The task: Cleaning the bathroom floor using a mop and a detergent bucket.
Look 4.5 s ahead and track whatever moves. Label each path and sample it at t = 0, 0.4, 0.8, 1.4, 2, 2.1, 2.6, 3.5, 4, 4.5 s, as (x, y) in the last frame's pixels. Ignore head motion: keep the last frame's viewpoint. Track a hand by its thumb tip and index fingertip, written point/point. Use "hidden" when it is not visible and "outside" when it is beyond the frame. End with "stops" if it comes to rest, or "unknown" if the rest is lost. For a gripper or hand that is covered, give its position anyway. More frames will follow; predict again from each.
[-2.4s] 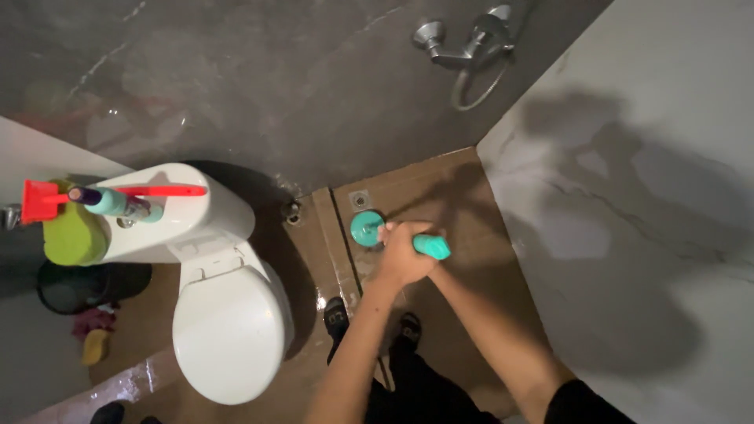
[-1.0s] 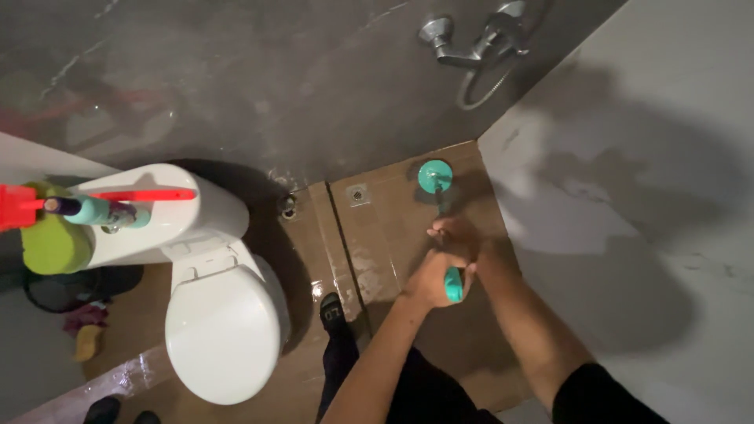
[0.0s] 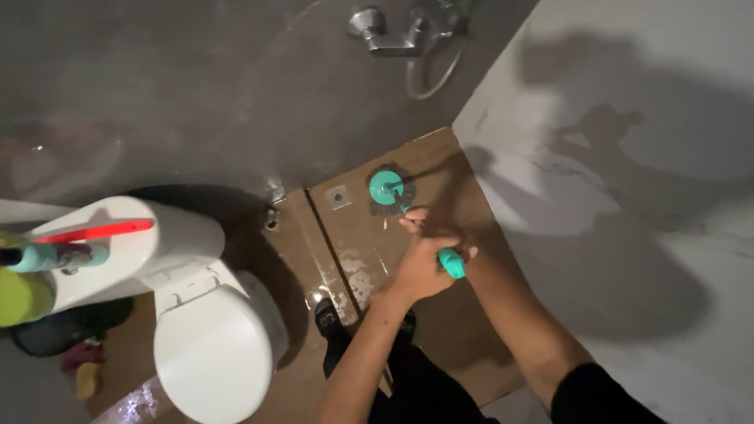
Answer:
teal spin mop with round grey head: (409, 214) (456, 201) (466, 204) (464, 221) (407, 224) (402, 226) (382, 230) (365, 246) (422, 226) (437, 213)
left hand: (470, 257)/(453, 258) (496, 260)/(484, 261) (486, 270)/(489, 265) (487, 269)/(476, 280) (452, 240)/(440, 234) (444, 241)/(433, 248) (397, 256)/(400, 255) (410, 269)/(390, 274) (472, 250)/(453, 248) (482, 230)/(470, 233)
right hand: (439, 248)/(430, 239) (462, 248)/(452, 240) (484, 244)/(472, 236) (473, 250)/(459, 245) (426, 229)/(411, 227) (414, 226)/(399, 225) (380, 226)/(371, 230) (389, 241)/(379, 237) (421, 238)/(415, 231) (457, 219)/(439, 209)

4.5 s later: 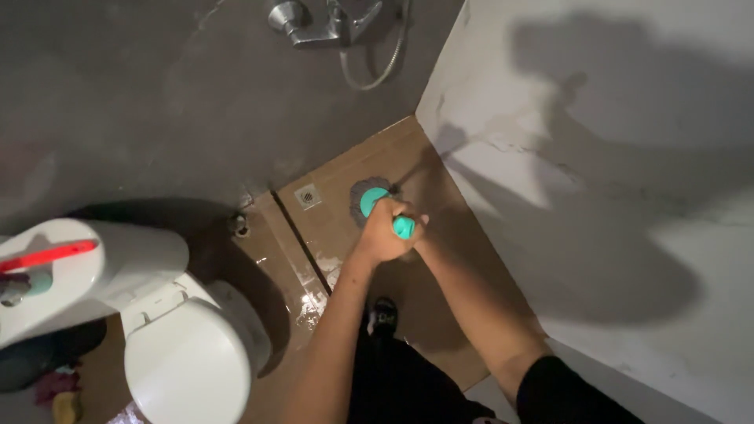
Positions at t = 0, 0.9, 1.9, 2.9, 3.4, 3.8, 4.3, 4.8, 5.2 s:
teal spin mop with round grey head: (384, 210) (361, 193) (448, 188) (342, 247) (325, 263) (361, 249) (438, 216) (454, 209) (443, 224)
left hand: (423, 224)/(413, 227) (399, 202)/(390, 206) (482, 216)/(476, 221) (370, 252)/(370, 248) (366, 267)/(359, 272) (407, 265)/(403, 264) (471, 242)/(464, 241) (502, 236)/(496, 238) (494, 250)/(494, 246)
right hand: (408, 213)/(392, 204) (401, 195)/(365, 190) (443, 198)/(433, 197) (364, 239)/(358, 241) (341, 252)/(337, 253) (373, 244)/(375, 241) (442, 228)/(432, 226) (459, 216)/(449, 210) (452, 226)/(445, 223)

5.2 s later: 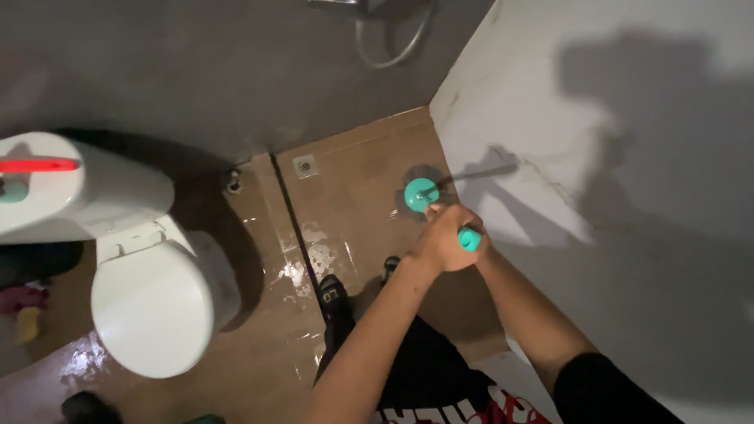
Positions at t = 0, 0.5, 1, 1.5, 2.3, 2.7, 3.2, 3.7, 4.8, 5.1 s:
teal spin mop with round grey head: (435, 208) (343, 228) (297, 248) (330, 247) (416, 222) (373, 235) (312, 253) (317, 250) (425, 219) (419, 220)
left hand: (477, 240)/(478, 237) (377, 240)/(367, 240) (340, 256)/(330, 252) (390, 266)/(393, 261) (442, 248)/(441, 246) (405, 253)/(399, 253) (335, 261)/(336, 258) (354, 255)/(332, 271) (478, 228)/(458, 238) (467, 232)/(447, 244)
right hand: (444, 214)/(437, 210) (366, 222)/(359, 217) (303, 251)/(302, 244) (361, 238)/(345, 241) (429, 241)/(412, 226) (366, 248)/(362, 241) (338, 238)/(327, 244) (349, 220)/(347, 224) (439, 210)/(430, 209) (427, 210)/(423, 211)

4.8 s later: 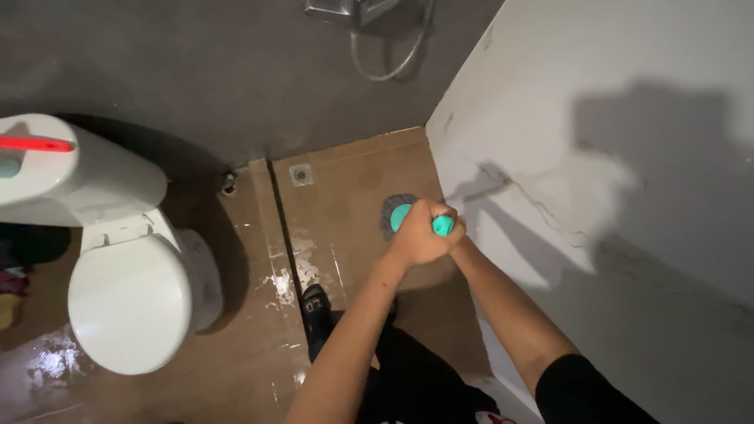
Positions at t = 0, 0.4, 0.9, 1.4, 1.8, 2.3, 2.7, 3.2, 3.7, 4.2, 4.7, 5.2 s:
teal spin mop with round grey head: (415, 220) (409, 222) (402, 229) (351, 240) (310, 252) (322, 254) (363, 244) (427, 228) (430, 230) (412, 237) (335, 248) (313, 261)
left hand: (461, 223)/(442, 232) (451, 225)/(431, 237) (424, 251)/(413, 252) (359, 257)/(351, 262) (331, 268)/(330, 270) (363, 270)/(341, 274) (424, 263)/(395, 268) (458, 247)/(436, 257) (454, 246)/(448, 253) (423, 258)/(418, 262) (341, 261)/(336, 267) (325, 276)/(327, 275)
right hand: (430, 217)/(421, 216) (418, 218)/(415, 219) (421, 229)/(402, 228) (357, 241)/(355, 246) (346, 244)/(333, 246) (354, 243)/(345, 239) (400, 243)/(381, 240) (418, 238)/(425, 238) (422, 244)/(420, 240) (409, 237)/(402, 238) (357, 241)/(346, 245) (345, 241)/(333, 247)

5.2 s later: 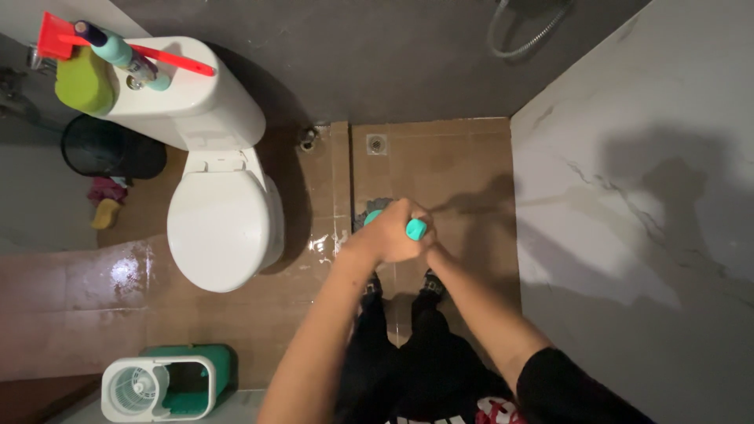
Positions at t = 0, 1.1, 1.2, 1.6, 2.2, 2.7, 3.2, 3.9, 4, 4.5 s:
teal spin mop with round grey head: (390, 225) (517, 225) (518, 224) (515, 225) (475, 225) (401, 228) (402, 225) (414, 242) (425, 246) (474, 251)
left hand: (428, 235)/(427, 235) (561, 249)/(552, 250) (566, 249)/(559, 249) (570, 249)/(552, 247) (511, 236)/(503, 236) (449, 236)/(446, 230) (448, 224)/(436, 227) (479, 261)/(467, 256) (496, 268)/(485, 263) (538, 292)/(516, 288)
right hand: (411, 216)/(399, 219) (493, 217)/(483, 218) (497, 218)/(487, 219) (505, 227)/(495, 228) (475, 239)/(464, 240) (420, 215)/(411, 217) (413, 215)/(408, 212) (441, 237)/(424, 233) (459, 236)/(436, 235) (485, 243)/(474, 243)

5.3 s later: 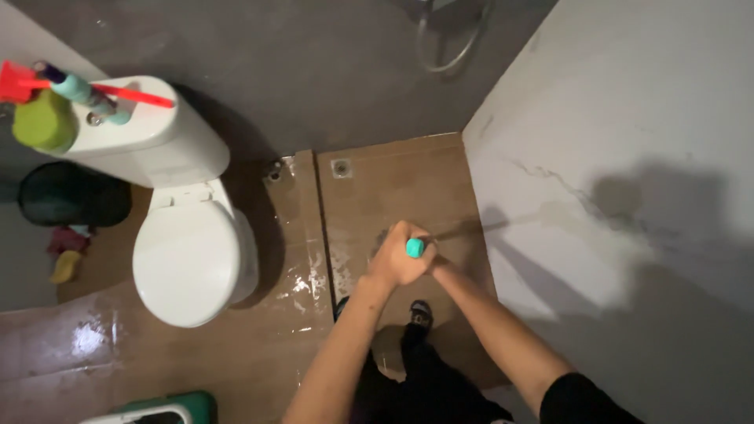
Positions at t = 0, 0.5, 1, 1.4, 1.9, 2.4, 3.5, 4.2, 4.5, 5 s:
teal spin mop with round grey head: (404, 247) (359, 255) (378, 255) (423, 248) (440, 247) (438, 238) (347, 268) (397, 263) (443, 257) (457, 254)
left hand: (432, 246)/(427, 250) (406, 253)/(393, 252) (455, 258)/(448, 256) (482, 261)/(463, 261) (480, 253)/(460, 257) (467, 235)/(445, 243) (393, 284)/(386, 283) (477, 282)/(468, 282) (508, 281)/(494, 280) (487, 272)/(470, 278)
right hand: (397, 252)/(395, 250) (387, 240)/(373, 243) (424, 241)/(394, 247) (443, 248)/(426, 250) (437, 250)/(435, 252) (424, 247)/(429, 239) (372, 259)/(357, 263) (455, 260)/(408, 256) (481, 262)/(452, 255) (453, 270)/(451, 265)

